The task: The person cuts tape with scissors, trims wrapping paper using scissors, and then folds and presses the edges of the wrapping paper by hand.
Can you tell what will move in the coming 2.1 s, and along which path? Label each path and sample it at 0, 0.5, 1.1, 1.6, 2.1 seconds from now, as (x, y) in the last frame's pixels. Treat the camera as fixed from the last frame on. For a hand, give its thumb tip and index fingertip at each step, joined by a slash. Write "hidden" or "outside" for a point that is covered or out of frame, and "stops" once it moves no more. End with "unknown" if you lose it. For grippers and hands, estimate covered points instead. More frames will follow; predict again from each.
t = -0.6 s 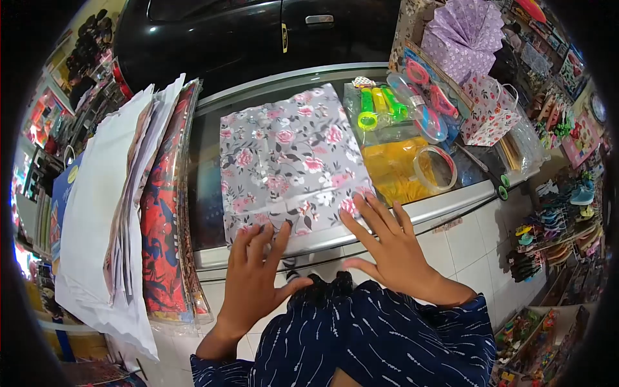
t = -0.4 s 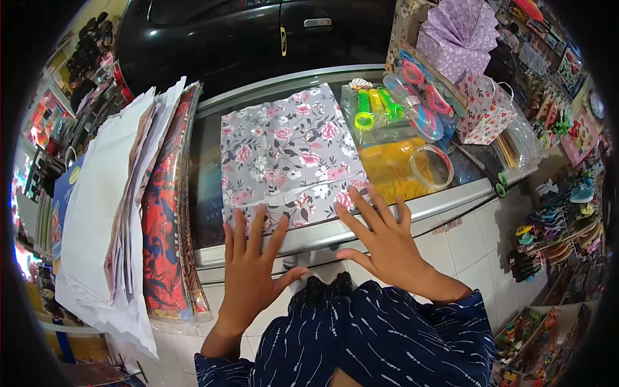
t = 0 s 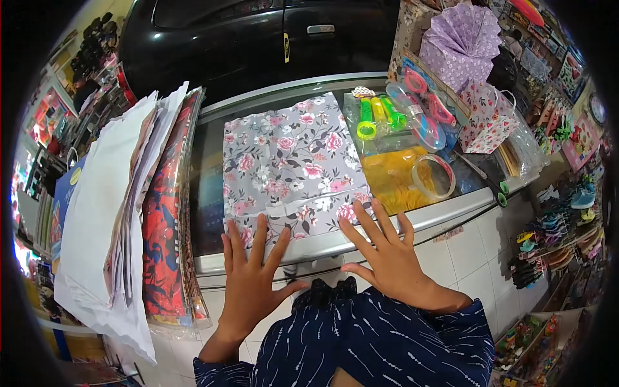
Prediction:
left hand: (305, 286)/(284, 231) (316, 290)/(293, 231) (311, 282)/(290, 230) (307, 281)/(273, 223) (276, 253)/(242, 210)
right hand: (345, 270)/(345, 223) (309, 279)/(303, 225) (363, 251)/(368, 199) (360, 256)/(369, 199) (355, 226)/(357, 186)

